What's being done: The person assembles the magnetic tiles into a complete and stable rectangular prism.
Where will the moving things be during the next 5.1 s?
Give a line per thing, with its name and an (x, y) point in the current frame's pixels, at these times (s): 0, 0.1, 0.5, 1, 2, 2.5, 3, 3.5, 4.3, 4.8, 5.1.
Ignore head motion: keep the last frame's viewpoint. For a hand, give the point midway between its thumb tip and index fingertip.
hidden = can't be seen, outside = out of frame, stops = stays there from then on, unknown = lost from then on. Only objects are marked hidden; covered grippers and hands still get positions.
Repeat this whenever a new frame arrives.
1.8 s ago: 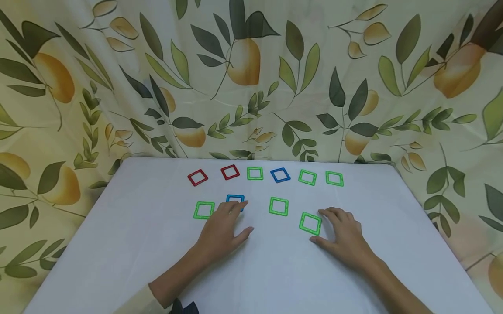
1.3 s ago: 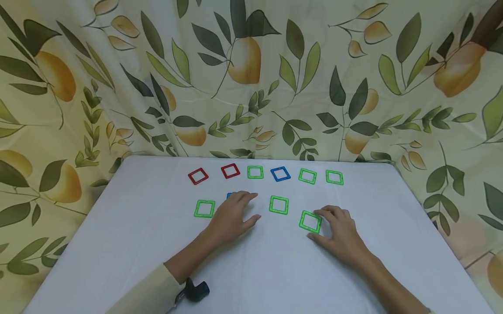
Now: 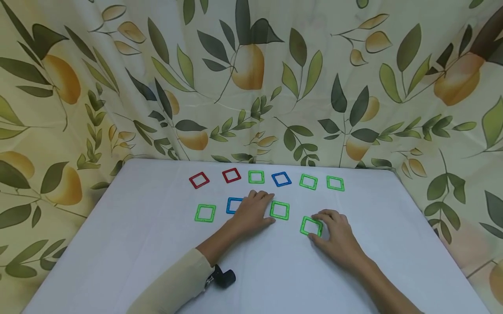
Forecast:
green square magnetic tile: (280, 209) (280, 209) (280, 209) (279, 209) (269, 200) stops
green square magnetic tile: (312, 227) (312, 227) (309, 223) (298, 212) (288, 200) stops
left hand: (283, 206) (284, 206) (286, 207) (284, 206) (276, 198) (274, 196) (267, 196) (261, 202) (247, 207) stops
right hand: (319, 224) (319, 225) (316, 221) (306, 211) (295, 198) stops

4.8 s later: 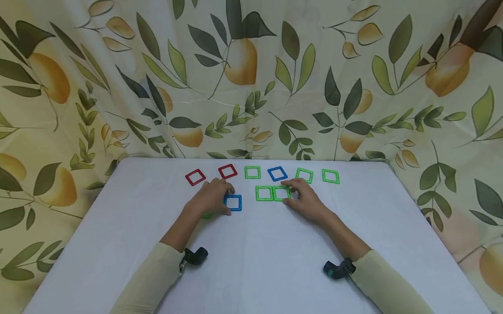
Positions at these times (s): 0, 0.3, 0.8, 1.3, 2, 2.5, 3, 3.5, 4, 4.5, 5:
blue square magnetic tile: (233, 202) (233, 202) (237, 199) (241, 193) (244, 190) stops
left hand: (242, 203) (242, 202) (246, 200) (251, 196) (254, 192) stops

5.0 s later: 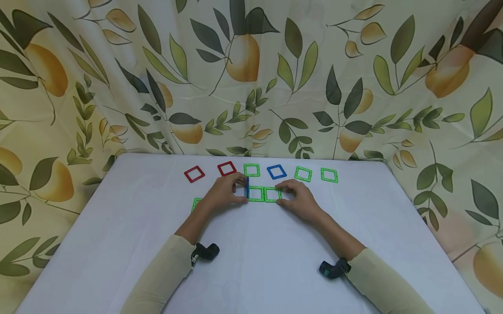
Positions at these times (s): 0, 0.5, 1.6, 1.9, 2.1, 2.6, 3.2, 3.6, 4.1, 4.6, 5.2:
right hand: (285, 195) (291, 188) (320, 175) (327, 174) (332, 173) (335, 173) (337, 177) (335, 180) (335, 180) (337, 183) (339, 185)

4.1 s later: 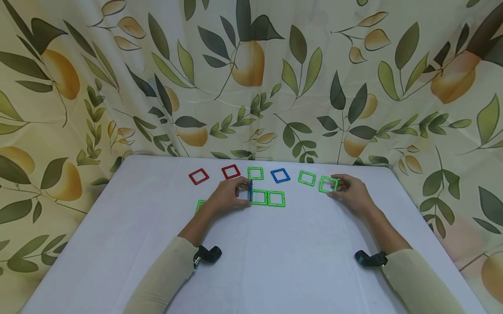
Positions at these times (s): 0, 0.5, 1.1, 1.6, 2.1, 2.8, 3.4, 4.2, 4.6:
green square magnetic tile: (329, 185) (329, 185) (328, 187) (321, 186) (309, 191) (294, 195) (283, 197) (274, 196) (270, 197)
right hand: (339, 184) (341, 187) (343, 189) (336, 188) (325, 192) (309, 196) (297, 197) (289, 196) (284, 197)

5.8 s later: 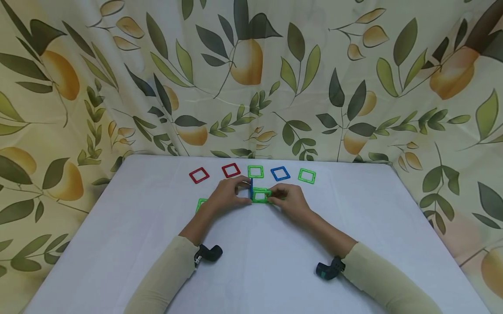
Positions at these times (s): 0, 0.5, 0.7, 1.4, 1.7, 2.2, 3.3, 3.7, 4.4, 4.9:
right hand: (276, 197) (276, 197) (276, 197) (276, 198) (276, 197) (276, 198) (313, 175) (319, 174) (320, 174) (323, 176)

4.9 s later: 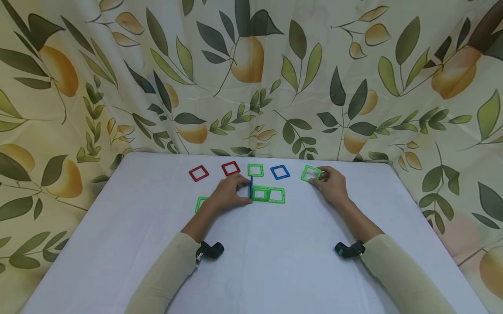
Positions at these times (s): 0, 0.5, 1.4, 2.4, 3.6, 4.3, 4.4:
green square magnetic tile: (311, 174) (313, 174) (310, 175) (293, 179) (276, 181) (267, 183) (267, 183)
right hand: (323, 175) (328, 174) (326, 176) (310, 178) (293, 179) (283, 180) (283, 179)

